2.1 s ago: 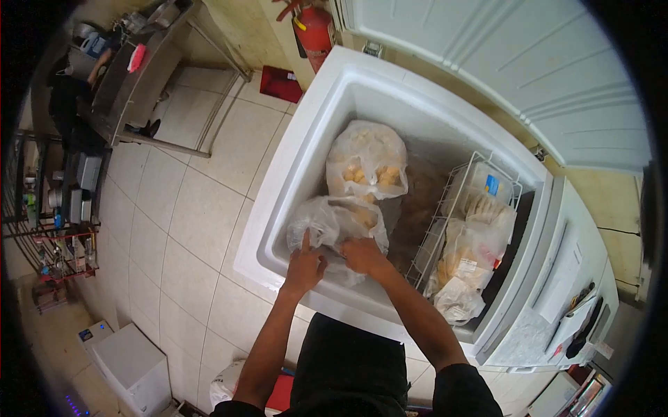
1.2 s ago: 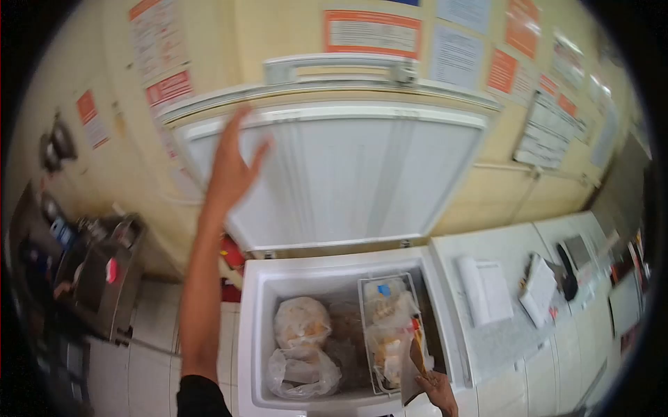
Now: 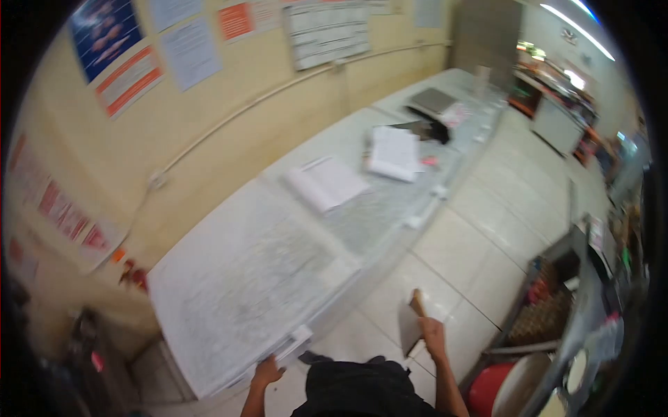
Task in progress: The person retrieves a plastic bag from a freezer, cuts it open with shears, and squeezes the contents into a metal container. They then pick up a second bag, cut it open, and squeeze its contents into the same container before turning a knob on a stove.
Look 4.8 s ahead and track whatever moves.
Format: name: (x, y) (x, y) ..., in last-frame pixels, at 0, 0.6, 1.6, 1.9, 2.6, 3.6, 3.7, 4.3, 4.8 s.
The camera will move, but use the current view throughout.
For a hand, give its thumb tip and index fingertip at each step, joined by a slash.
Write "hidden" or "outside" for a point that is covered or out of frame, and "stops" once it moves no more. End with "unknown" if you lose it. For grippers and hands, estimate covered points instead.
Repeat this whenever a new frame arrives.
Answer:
flat clear plastic packet of orange-brown food: (412, 321) hidden (564, 190) (568, 170) (597, 176) (627, 215) (627, 221) hidden hidden
white chest freezer lid: (250, 287) (459, 337) stops

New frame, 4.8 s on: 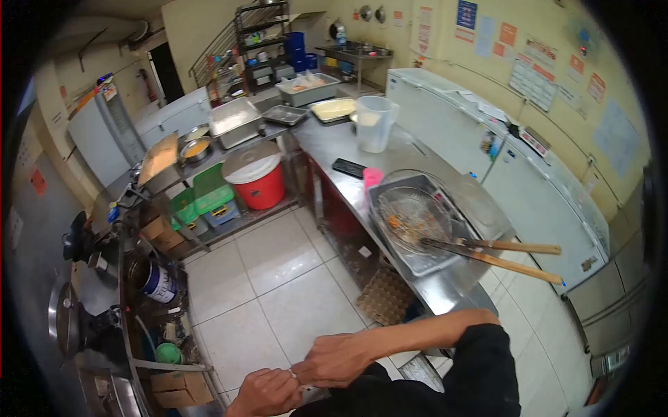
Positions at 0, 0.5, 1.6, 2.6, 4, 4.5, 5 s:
flat clear plastic packet of orange-brown food: (305, 390) (218, 338) (110, 304) (90, 267) (98, 287) stops
left hand: (301, 386)/(290, 388) (262, 365)/(252, 363) (103, 308)/(110, 314) (87, 269)/(87, 272) (112, 288)/(114, 290) (110, 289)/(119, 288) (116, 288)/(125, 289)
right hand: (317, 383)/(313, 376) (273, 356)/(273, 346) (113, 294)/(121, 296) (96, 260)/(93, 262) (110, 281)/(111, 282) (112, 272)/(117, 269) (110, 270)/(109, 273)

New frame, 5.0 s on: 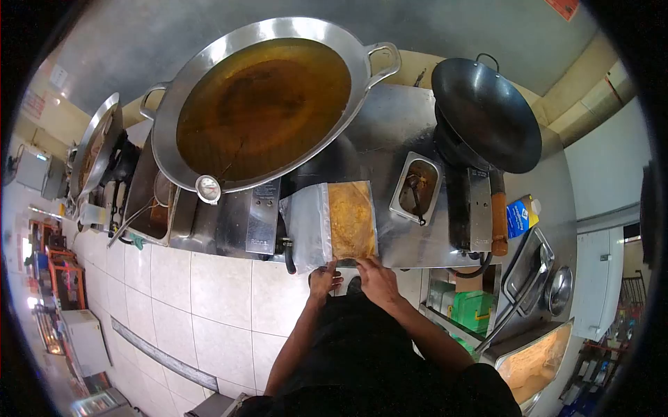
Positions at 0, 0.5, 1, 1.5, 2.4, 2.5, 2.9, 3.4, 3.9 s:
flat clear plastic packet of orange-brown food: (336, 222) (334, 224) (331, 224) (330, 225) (331, 230) (332, 231) (333, 236) (333, 243) hidden
left hand: (334, 259)/(336, 271) (331, 259)/(325, 257) (332, 259)/(322, 259) (339, 268)/(334, 276) (355, 274)/(345, 264) (352, 273)/(346, 264) (338, 274)/(343, 262) (347, 312)/(348, 297) (296, 398)/(294, 392)
right hand: (362, 271)/(359, 261) (346, 271)/(339, 257) (359, 270)/(349, 256) (381, 269)/(375, 258) (354, 245)/(354, 240) (358, 242)/(359, 239) (402, 250)/(407, 236) (416, 254)/(421, 242) (289, 314)/(286, 303)

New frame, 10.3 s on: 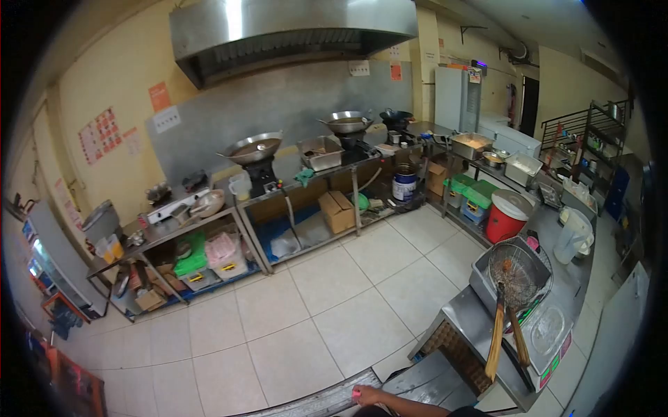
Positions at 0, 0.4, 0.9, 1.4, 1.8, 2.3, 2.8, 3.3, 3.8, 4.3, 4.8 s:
pink-handled scissors: (357, 394) (353, 296) (374, 212) (396, 168) (389, 149) (395, 135) (397, 131) (401, 131) (397, 135) stops
left hand: outside (335, 306)/(336, 310) (372, 230)/(375, 237) (397, 183)/(397, 185) (389, 158)/(388, 159) (397, 146)/(392, 144) (399, 141)/(394, 140) (405, 141)/(402, 142) (401, 144)/(399, 145) stops
right hand: (352, 399)/(353, 395) (354, 311)/(354, 310) (374, 228)/(370, 229) (422, 191)/(421, 193) (429, 164)/(428, 166) (413, 149)/(412, 151) (420, 140)/(417, 142) stops

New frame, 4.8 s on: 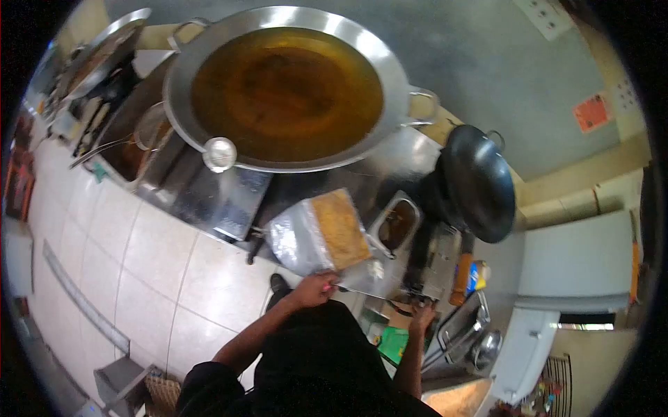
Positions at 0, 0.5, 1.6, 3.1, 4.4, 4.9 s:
pink-handled scissors: (331, 287) (331, 289) (357, 280) (357, 273) stops
left hand: (334, 290)/(339, 280) (338, 290)/(342, 283) (363, 285)/(361, 268) (226, 246)/(211, 239) (227, 240)/(208, 226) (219, 246)/(202, 227)
right hand: (431, 299)/(427, 297) (419, 298)/(429, 299) (447, 300)/(452, 293) (257, 282)/(255, 277) (232, 247)/(233, 240) (243, 254)/(243, 245)

